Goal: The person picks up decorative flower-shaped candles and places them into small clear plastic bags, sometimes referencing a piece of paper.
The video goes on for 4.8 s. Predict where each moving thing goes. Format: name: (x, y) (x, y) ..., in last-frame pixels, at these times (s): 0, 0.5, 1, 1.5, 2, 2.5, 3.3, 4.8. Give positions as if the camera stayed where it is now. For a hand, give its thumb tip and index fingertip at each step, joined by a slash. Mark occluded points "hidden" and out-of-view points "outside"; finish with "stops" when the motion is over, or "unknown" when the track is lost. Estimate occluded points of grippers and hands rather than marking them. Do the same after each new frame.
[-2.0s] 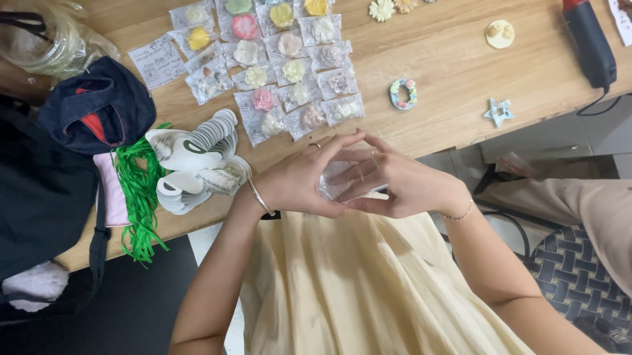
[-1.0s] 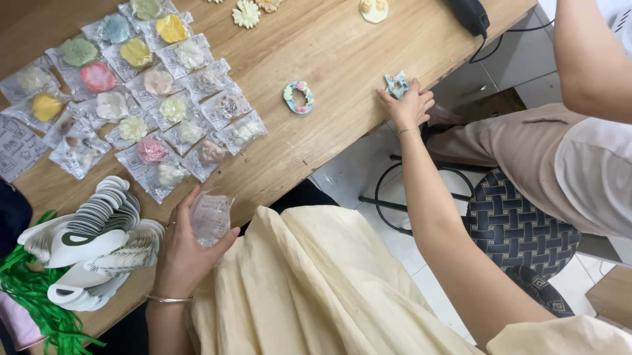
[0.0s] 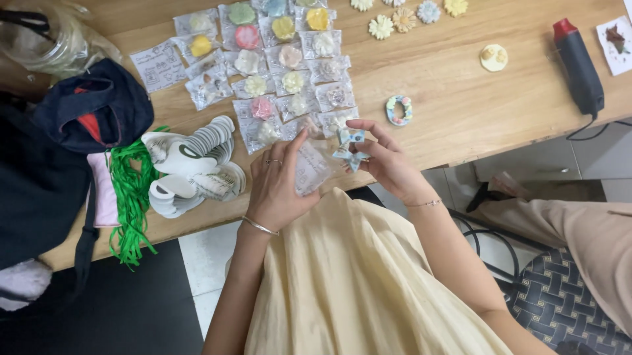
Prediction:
blue star-shaped candle: (351, 148) (336, 168) (329, 169) (329, 160) (327, 166) (309, 152) (319, 177) (325, 167)
clear plastic bag with printed card: (311, 166) (322, 177) (324, 174) (320, 163) (335, 165) (311, 146) (323, 168) (327, 167)
left hand: (316, 191)/(302, 129) (312, 205)/(321, 140) (332, 201)/(320, 127) (305, 167)/(307, 145) (319, 175)/(316, 149) (303, 155)/(303, 133) (313, 163)/(316, 162) (323, 179)/(315, 153)
right hand: (360, 148)/(351, 123) (339, 158)/(328, 143) (337, 174)/(331, 142) (351, 160)/(343, 141) (348, 160)/(354, 139) (375, 143)/(371, 113) (345, 154)/(343, 136) (350, 146)/(345, 147)

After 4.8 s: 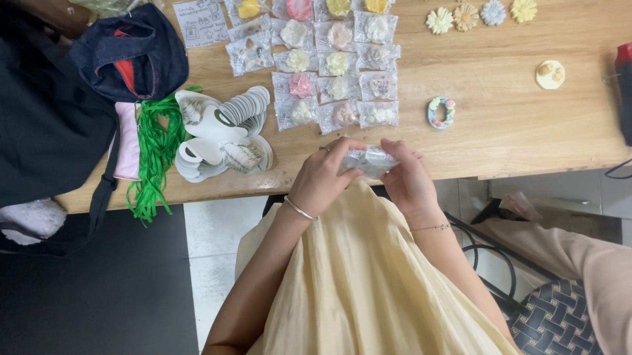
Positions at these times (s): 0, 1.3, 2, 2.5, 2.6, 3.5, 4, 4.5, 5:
blue star-shaped candle: (366, 162) (248, 46) (248, 62) stops
clear plastic bag with printed card: (367, 162) (242, 46) (246, 60) stops
clear plastic bag with printed card: (201, 22) (201, 22) (201, 22) (204, 28) (210, 30) (289, 89) (319, 132) (326, 138) (324, 146)
left hand: (362, 173)/(359, 146) (249, 57)/(240, 57) (254, 77)/(224, 64) (219, 49)/(214, 34) (219, 47)/(218, 38) (265, 93)/(269, 92) (327, 124)/(327, 112) (323, 134)/(294, 101) (318, 117)/(311, 121)
right hand: (392, 145)/(387, 145) (257, 51)/(264, 45) (251, 66)/(269, 49) (296, 71)/(297, 67) (301, 78)/(301, 74) (305, 86)/(315, 63) (337, 125)/(339, 112) (358, 124)/(354, 122) (342, 136)/(349, 118)

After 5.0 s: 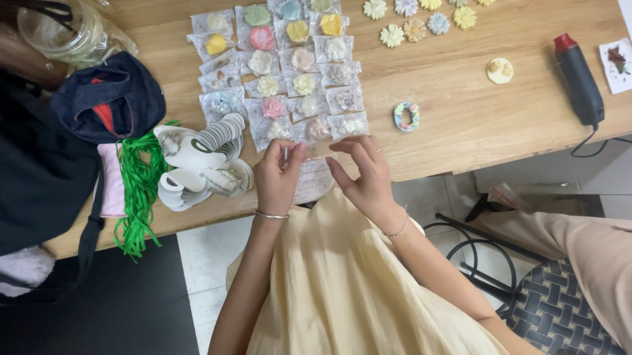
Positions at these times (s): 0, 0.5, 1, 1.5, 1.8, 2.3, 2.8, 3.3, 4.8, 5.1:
pastel floral wreath candle: (406, 116) (406, 116) (406, 116) (406, 116) (406, 116) (406, 116) (412, 114) (367, 145) (344, 141) (343, 143)
clear plastic bag with printed card: (312, 176) (318, 199) (327, 201) (337, 204) (335, 205) (294, 173) (312, 170) (331, 152) (319, 149) (324, 150)
left hand: (303, 147)/(298, 151) (316, 151)/(316, 150) (341, 174)/(340, 160) (328, 234)/(338, 163) (335, 236)/(354, 181) (309, 196)/(280, 153) (321, 192)/(296, 147) (337, 181)/(319, 123) (299, 154)/(303, 140) (318, 163)/(315, 144)
right hand: (329, 163)/(333, 146) (311, 192)/(319, 167) (324, 203)/(322, 190) (345, 237)/(321, 212) (347, 229)/(327, 210) (409, 119)/(432, 111) (403, 121)/(421, 118) (378, 163)/(372, 132) (367, 141)/(360, 124) (364, 146)/(358, 133)

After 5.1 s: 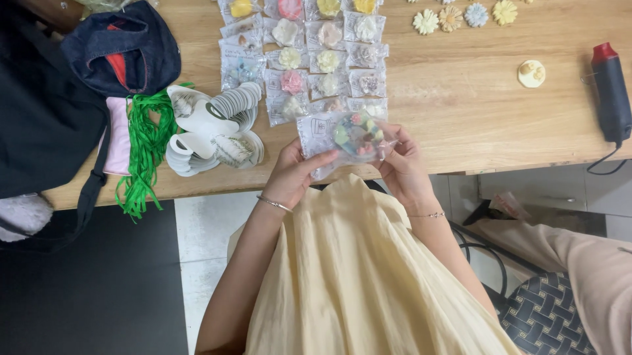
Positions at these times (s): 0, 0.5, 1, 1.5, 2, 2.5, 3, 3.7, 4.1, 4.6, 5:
pastel floral wreath candle: (359, 136) (336, 140) (343, 156) (353, 146) (371, 139) (354, 146) (361, 129) (364, 119) (346, 116) (330, 117) (344, 144)
clear plastic bag with printed card: (342, 141) (335, 137) (337, 150) (346, 142) (350, 144) (357, 150) (348, 130) (359, 125) (355, 122) (347, 108) (348, 125)
left hand: (331, 154)/(329, 134) (334, 150)/(331, 129) (335, 162)/(334, 141) (346, 156)/(343, 134) (343, 159)/(334, 136) (352, 164)/(346, 148) (333, 145)/(339, 145) (355, 142)/(345, 103) (354, 135)/(337, 98) (334, 125)/(324, 97) (317, 124)/(323, 114)
right hand: (380, 141)/(376, 128) (394, 142)/(363, 134) (373, 158)/(361, 157) (375, 157)/(369, 152) (391, 149)/(373, 139) (377, 163)/(362, 157) (374, 158)/(361, 136) (404, 120)/(373, 107) (426, 118)/(365, 127) (359, 142)/(354, 124) (370, 134)/(372, 130)

